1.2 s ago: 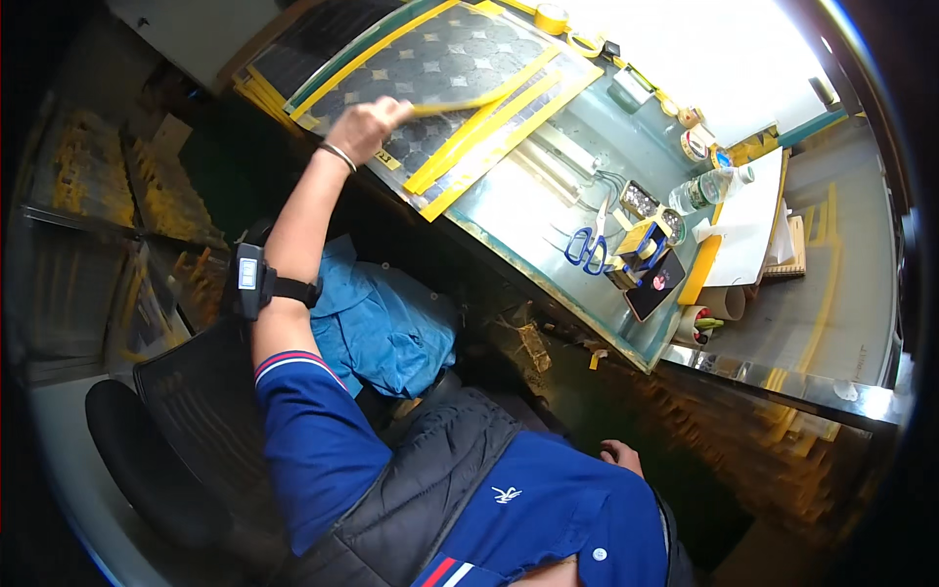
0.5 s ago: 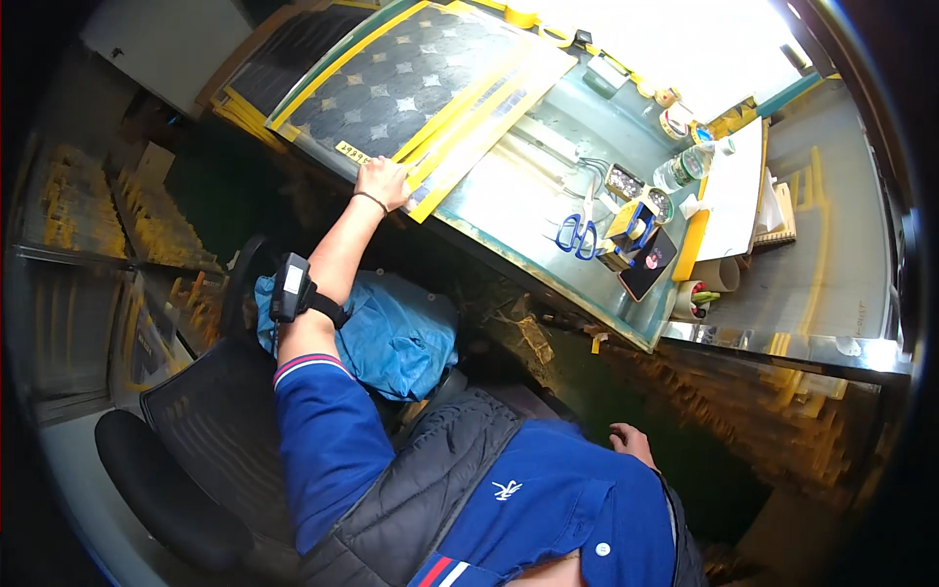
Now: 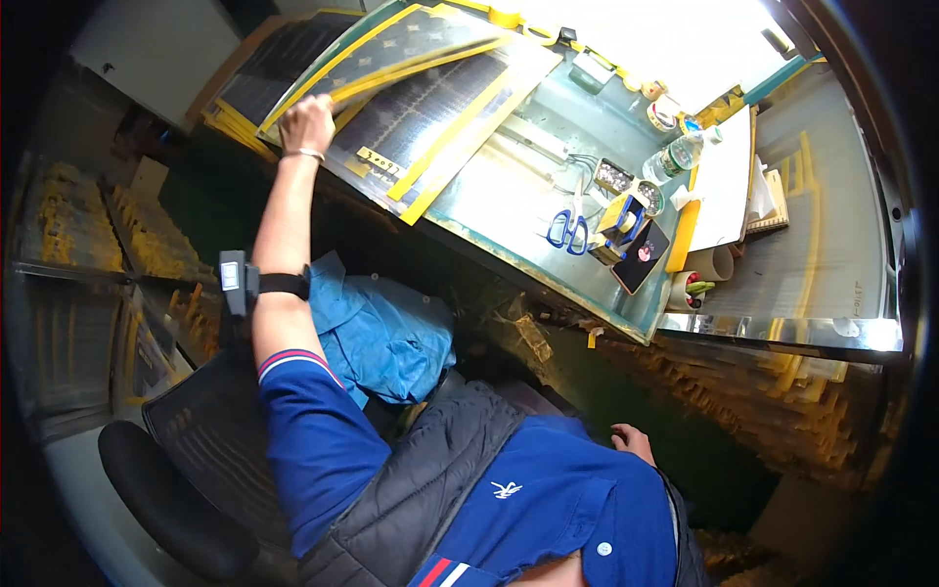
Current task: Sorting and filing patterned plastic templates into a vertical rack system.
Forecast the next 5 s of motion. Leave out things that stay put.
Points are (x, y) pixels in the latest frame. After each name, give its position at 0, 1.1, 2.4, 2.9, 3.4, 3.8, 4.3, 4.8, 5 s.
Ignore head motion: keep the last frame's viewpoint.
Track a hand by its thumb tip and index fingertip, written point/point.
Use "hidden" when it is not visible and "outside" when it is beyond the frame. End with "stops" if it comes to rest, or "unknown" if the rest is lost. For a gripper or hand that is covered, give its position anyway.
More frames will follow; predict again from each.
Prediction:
stack of yellow-edged patterned plastic templates: (399, 76) (394, 101) (399, 108) (390, 39) (385, 109) (381, 109) (353, 91) (361, 90) (367, 79)
left hand: (331, 107)/(327, 109) (405, 184)/(397, 174) (425, 191)/(415, 190) (334, 63)/(345, 53) (412, 191)/(399, 184) (400, 172)/(392, 170) (370, 109)/(361, 106) (357, 103)/(350, 101) (358, 94)/(349, 95)
right hand: (616, 437)/(616, 427) (612, 436)/(613, 426) (607, 448)/(609, 437) (607, 453)/(608, 443) (607, 440)/(607, 430) (603, 434)/(604, 423) (436, 278)/(428, 263) (386, 124)/(386, 127) (403, 103)/(399, 107)

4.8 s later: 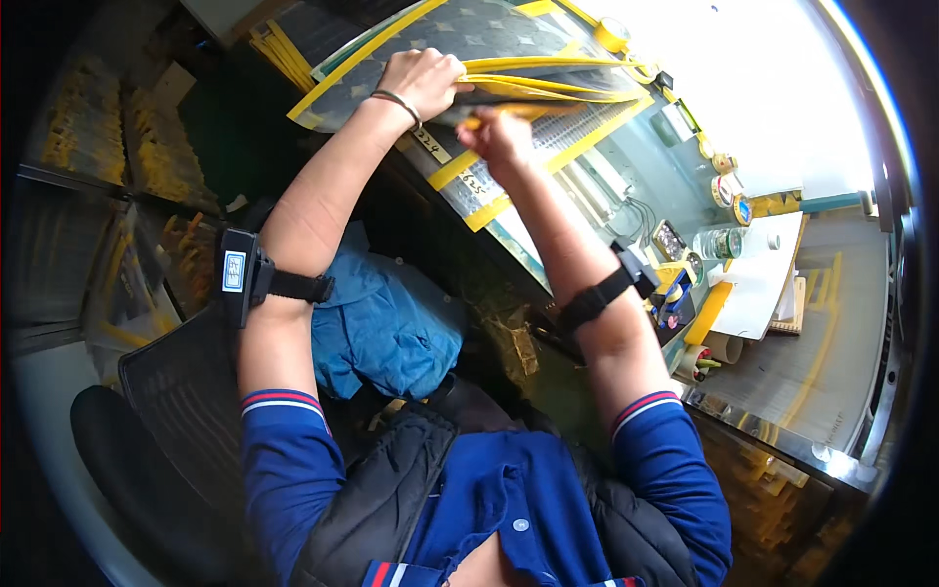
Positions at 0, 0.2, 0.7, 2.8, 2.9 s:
left hand: (464, 80)/(454, 75) (470, 72)/(456, 67) (489, 104)/(461, 96) (474, 115)/(465, 114) (474, 115)/(465, 114)
right hand: (481, 114)/(478, 115) (512, 100)/(504, 102) (493, 102)/(477, 102) (503, 158)/(506, 164) (503, 158)/(506, 164)

